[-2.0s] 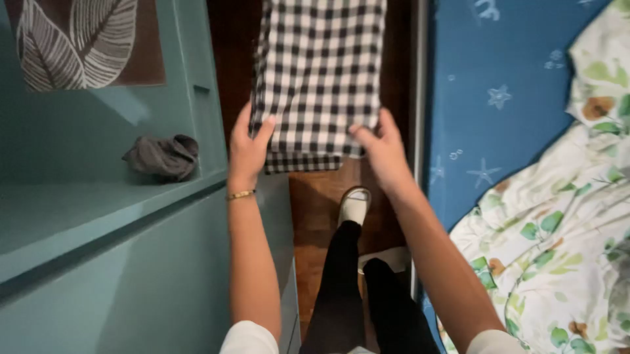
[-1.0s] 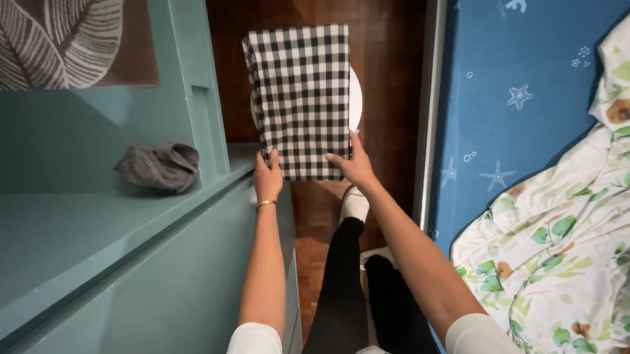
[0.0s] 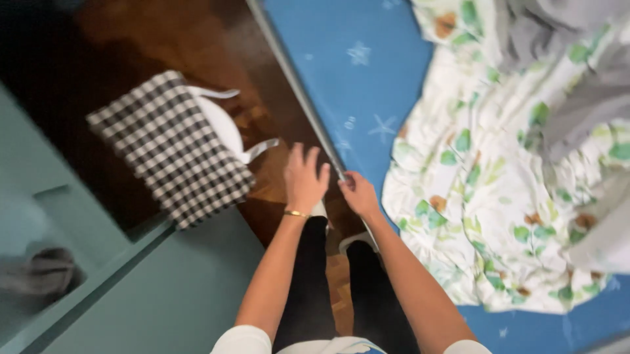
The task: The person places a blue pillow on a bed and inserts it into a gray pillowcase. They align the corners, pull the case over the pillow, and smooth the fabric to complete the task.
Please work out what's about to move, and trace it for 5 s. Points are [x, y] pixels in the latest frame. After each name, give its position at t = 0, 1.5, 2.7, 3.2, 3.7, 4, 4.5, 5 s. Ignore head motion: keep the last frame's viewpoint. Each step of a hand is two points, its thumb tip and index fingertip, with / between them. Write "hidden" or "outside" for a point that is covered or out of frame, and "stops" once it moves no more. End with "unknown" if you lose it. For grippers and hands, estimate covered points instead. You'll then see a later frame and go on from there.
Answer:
gray pillowcase: [586, 113] [586, 113] [586, 113] [586, 113] [586, 113] [586, 113] [586, 113] outside
left hand: [326, 166]/[317, 150] [429, 118]/[454, 93] [416, 114]/[435, 91] outside outside outside outside outside
right hand: [341, 184]/[345, 176] [474, 146]/[489, 130] [475, 71]/[526, 54] [459, 80]/[512, 65] [450, 76]/[500, 66] [448, 79]/[496, 69] [491, 60]/[518, 64] [546, 80]/[563, 66]

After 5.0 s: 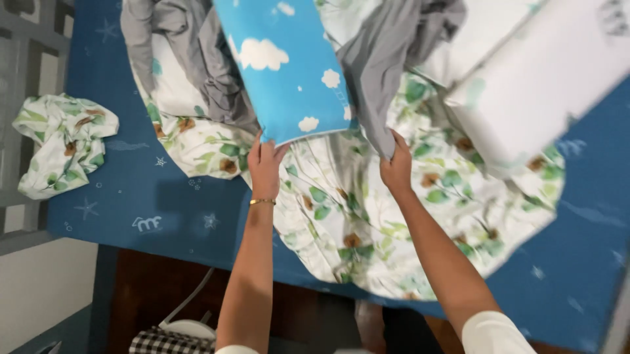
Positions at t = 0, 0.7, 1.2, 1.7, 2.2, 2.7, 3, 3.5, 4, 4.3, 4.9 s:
blue cloud-print pillow: [282, 64] [351, 170] [361, 204] [363, 271] stops
gray pillowcase: [389, 59] [448, 137] [465, 164] [462, 215] [469, 270] [406, 264] [372, 293] [367, 235] [333, 220] [368, 215] [401, 205]
left hand: [272, 139]/[267, 126] [348, 261]/[342, 239] [358, 281]/[344, 267] [427, 293]/[431, 278] [429, 309]/[429, 299] [353, 326]/[335, 329] outside outside outside [94, 310]/[73, 323] [363, 268]/[329, 220]
right hand: [384, 153]/[384, 134] [450, 227]/[453, 215] [465, 258]/[465, 239] [449, 296]/[466, 283] [537, 246]/[554, 240] [525, 264]/[514, 250] [422, 312]/[403, 297] [467, 220]/[475, 180] [564, 183]/[537, 190] outside [534, 197]/[501, 159]

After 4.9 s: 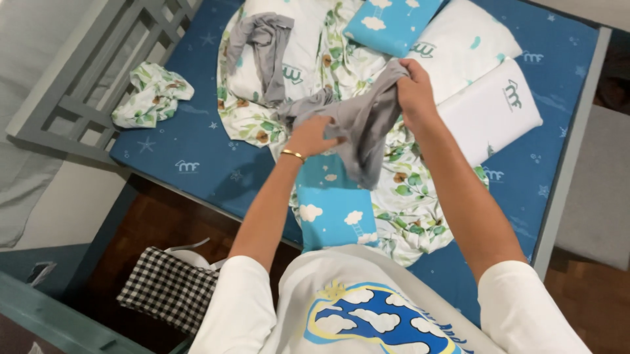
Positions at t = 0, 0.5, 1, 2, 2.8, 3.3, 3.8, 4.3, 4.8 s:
gray pillowcase: [366, 126] [364, 130] [336, 128] [328, 90] [281, 121] [305, 138] [318, 125] [321, 132] [318, 107]
left hand: [343, 140]/[332, 122] [331, 111]/[329, 111] [256, 93]/[259, 86] [193, 29]/[216, 19] [219, 65]/[231, 62] [315, 95]/[311, 90] [328, 93]/[317, 91] [339, 66]/[333, 65] [282, 21]/[278, 32]
right hand: [399, 74]/[392, 63] [403, 99]/[395, 78] [420, 114]/[416, 106] [437, 60]/[438, 58] [415, 79]/[416, 80] [324, 104]/[324, 86] [357, 77]/[353, 69] [340, 100]/[338, 92] [373, 130]/[375, 118]

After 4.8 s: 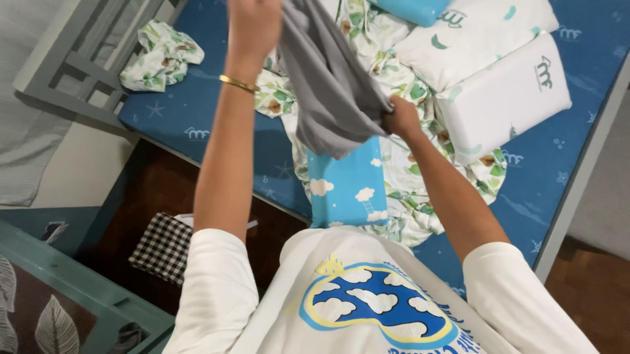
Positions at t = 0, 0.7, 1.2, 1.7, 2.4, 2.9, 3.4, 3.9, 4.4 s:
gray pillowcase: [330, 88] [324, 87] [324, 78] [313, 84] [328, 79] [334, 64] [332, 73] outside [314, 93]
left hand: outside/[293, 1] [226, 30]/[224, 35] [208, 15]/[211, 17] [195, 25]/[194, 21] [225, 31]/[226, 24] [221, 26]/[219, 4] [234, 31]/[242, 33] [253, 41]/[242, 21] [285, 141]/[285, 143]
right hand: [384, 116]/[387, 104] [444, 64]/[441, 63] [434, 67]/[433, 62] [430, 74]/[429, 73] [461, 37]/[454, 28] [473, 10]/outside [450, 15]/[439, 8] [474, 4]/outside [409, 115]/[406, 111]

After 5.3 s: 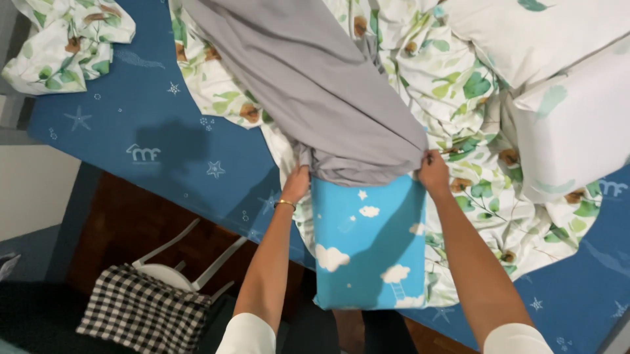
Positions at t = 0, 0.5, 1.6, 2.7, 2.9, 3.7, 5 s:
blue cloud-print pillow: [369, 228] [369, 228] [369, 228] [363, 208] [361, 206] [359, 206] [363, 209]
gray pillowcase: [320, 88] [302, 104] [303, 84] [304, 84] [303, 81] [302, 75] [313, 93]
left hand: [309, 165]/[304, 160] [295, 193]/[284, 165] [284, 153]/[281, 140] [297, 152]/[300, 149] [294, 146]/[296, 141] [288, 135]/[275, 126] [295, 155]/[296, 141]
right hand: [426, 156]/[424, 154] [417, 167]/[423, 160] [433, 126]/[426, 115] [423, 128]/[422, 132] [423, 129]/[426, 134] [433, 131]/[432, 127] [388, 164]/[398, 163]

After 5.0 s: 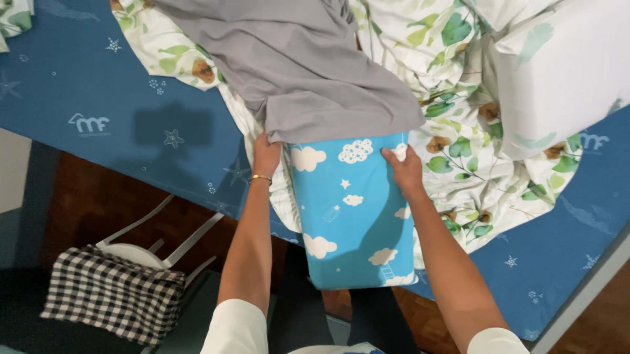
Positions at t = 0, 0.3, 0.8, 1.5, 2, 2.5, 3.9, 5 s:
blue cloud-print pillow: [354, 202] [354, 203] [355, 198] [364, 219] [364, 219] [364, 219] [364, 219] [371, 224]
gray pillowcase: [295, 69] [297, 65] [300, 65] [298, 84] [310, 93] [312, 101] [318, 98] [311, 95]
left hand: [278, 142]/[278, 125] [264, 129]/[256, 114] [290, 157]/[275, 144] [339, 185]/[341, 181] [327, 188]/[329, 181] [342, 210]/[340, 209] [351, 185]/[346, 180] [390, 163]/[355, 139]
right hand: [380, 150]/[391, 148] [390, 149]/[392, 156] [384, 142]/[396, 139] [403, 132]/[401, 124] [421, 161]/[422, 157] [424, 158]/[419, 154] [416, 143]/[416, 138] [411, 156]/[406, 157]

